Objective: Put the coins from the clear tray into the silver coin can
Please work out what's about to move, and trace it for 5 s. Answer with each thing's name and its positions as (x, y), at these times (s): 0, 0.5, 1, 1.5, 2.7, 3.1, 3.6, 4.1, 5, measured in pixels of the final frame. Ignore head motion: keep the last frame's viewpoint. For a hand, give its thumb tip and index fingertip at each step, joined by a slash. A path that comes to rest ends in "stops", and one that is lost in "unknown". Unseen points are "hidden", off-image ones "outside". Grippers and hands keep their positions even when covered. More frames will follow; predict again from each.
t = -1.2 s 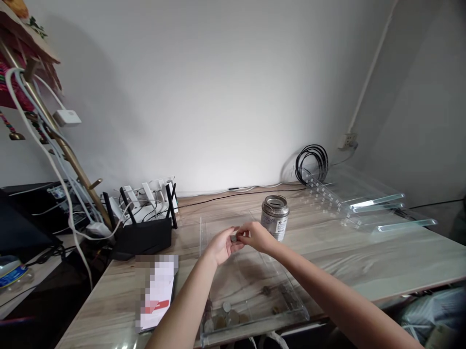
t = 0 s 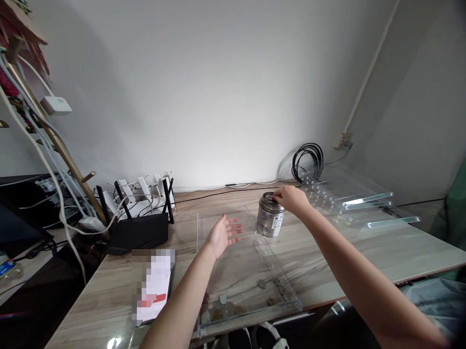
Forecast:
left hand: (225, 215)/(238, 220) (218, 216)/(223, 217) (231, 295)/(239, 292) (236, 313)/(243, 317) (235, 310)/(244, 311) (222, 308)/(228, 309) (214, 311)/(221, 311) (218, 302)/(221, 305) (251, 272)/(253, 275)
right hand: (274, 196)/(273, 199) (217, 294)/(211, 295) (256, 301)/(251, 308) (273, 300)/(268, 300) (286, 296)/(280, 296) (277, 283)/(273, 280) (278, 292)/(278, 291) (285, 295)/(278, 293) (269, 272)/(265, 269)

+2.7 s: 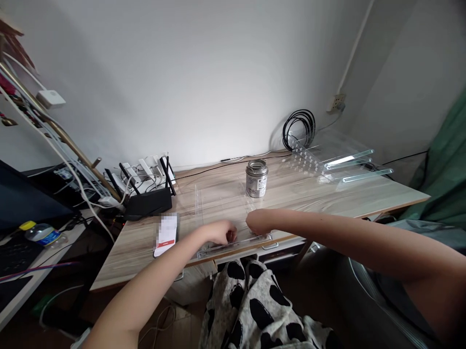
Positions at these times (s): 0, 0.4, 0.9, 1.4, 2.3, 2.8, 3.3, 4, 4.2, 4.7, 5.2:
left hand: (226, 244)/(233, 245) (217, 244)/(222, 245) (211, 246)/(216, 246) (213, 240)/(215, 242) (238, 219)/(239, 221) (254, 236)/(253, 230) (250, 239)/(250, 236) (228, 219)/(230, 217) (234, 216)/(235, 213) (217, 207)/(217, 209) (228, 243)/(230, 239)
right hand: (264, 233)/(261, 234) (258, 225)/(255, 225) (259, 231)/(259, 231) (263, 232)/(259, 232) (254, 220)/(251, 219) (258, 224)/(254, 220) (261, 223)/(256, 223) (247, 223)/(246, 221) (233, 215)/(233, 210) (260, 234)/(257, 230) (268, 232)/(264, 238)

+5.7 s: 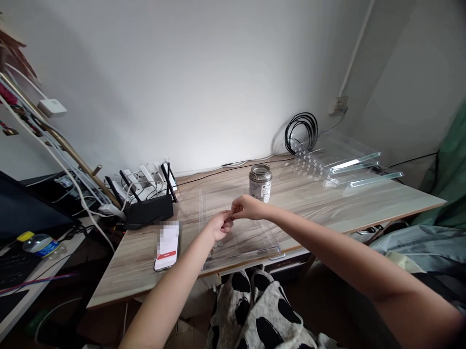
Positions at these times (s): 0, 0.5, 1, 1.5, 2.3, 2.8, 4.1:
left hand: (234, 213)/(230, 215) (225, 197)/(223, 199) (224, 202)/(223, 198) (224, 198)/(223, 196) (218, 199)/(220, 196) (222, 198)/(220, 200) (209, 198)/(215, 195)
right hand: (233, 219)/(234, 216) (224, 192)/(225, 194) (260, 169)/(261, 170) (221, 204)/(220, 205) (242, 198)/(240, 197) (243, 193)/(243, 194) (260, 168)/(259, 169)

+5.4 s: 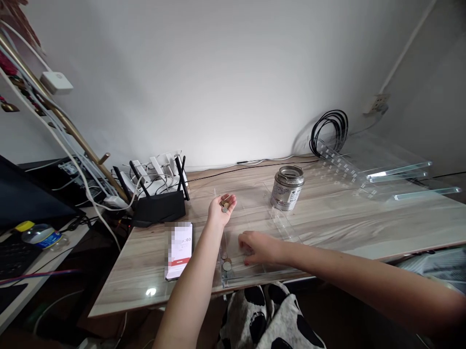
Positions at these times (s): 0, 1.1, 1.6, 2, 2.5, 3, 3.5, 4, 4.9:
handful of mixed coins: (224, 206) (226, 206) (226, 206) (228, 206) (235, 214) (238, 213) (243, 214) (238, 213) (237, 211)
small metal coin: hidden hidden hidden hidden hidden hidden (248, 203) (290, 171) hidden
left hand: (223, 197)/(227, 194) (224, 198)/(229, 195) (226, 197)/(228, 195) (227, 198)/(230, 195) (238, 205)/(241, 202) (242, 205)/(245, 204) (250, 204)/(251, 209) (242, 207)/(245, 201) (239, 208)/(242, 202)
right hand: (248, 265)/(243, 252) (252, 247)/(249, 249) (233, 276)/(226, 260) (235, 276)/(230, 276) (235, 206)/(233, 207) (296, 171)/(294, 173) (249, 206)/(246, 206) (295, 171)/(290, 171) (293, 171)/(291, 173)

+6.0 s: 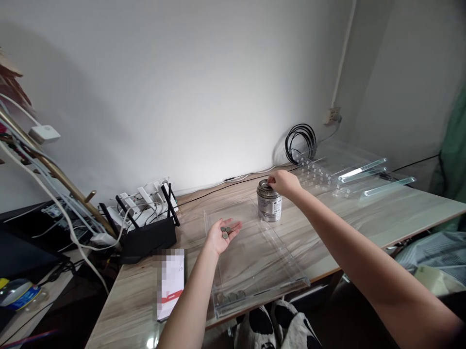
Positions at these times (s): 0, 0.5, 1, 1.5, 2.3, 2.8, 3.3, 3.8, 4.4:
small metal coin: hidden hidden (243, 203) (270, 180) hidden hidden hidden hidden hidden
silver coin: hidden hidden hidden hidden hidden (224, 229) (244, 207) (265, 184) hidden
left hand: (223, 220)/(232, 220) (224, 220)/(231, 221) (226, 220)/(234, 220) (224, 221)/(233, 220) (218, 218)/(233, 217) (217, 217)/(233, 217) (216, 213)/(235, 212) (218, 212)/(235, 210) (214, 214)/(218, 212)
right hand: (271, 184)/(269, 185) (238, 222)/(234, 223) (247, 200)/(244, 203) (270, 183)/(269, 184) (244, 205)/(240, 206) (270, 184)/(268, 187) (230, 233)/(228, 237) (265, 187)/(263, 188) (246, 260)/(240, 256)

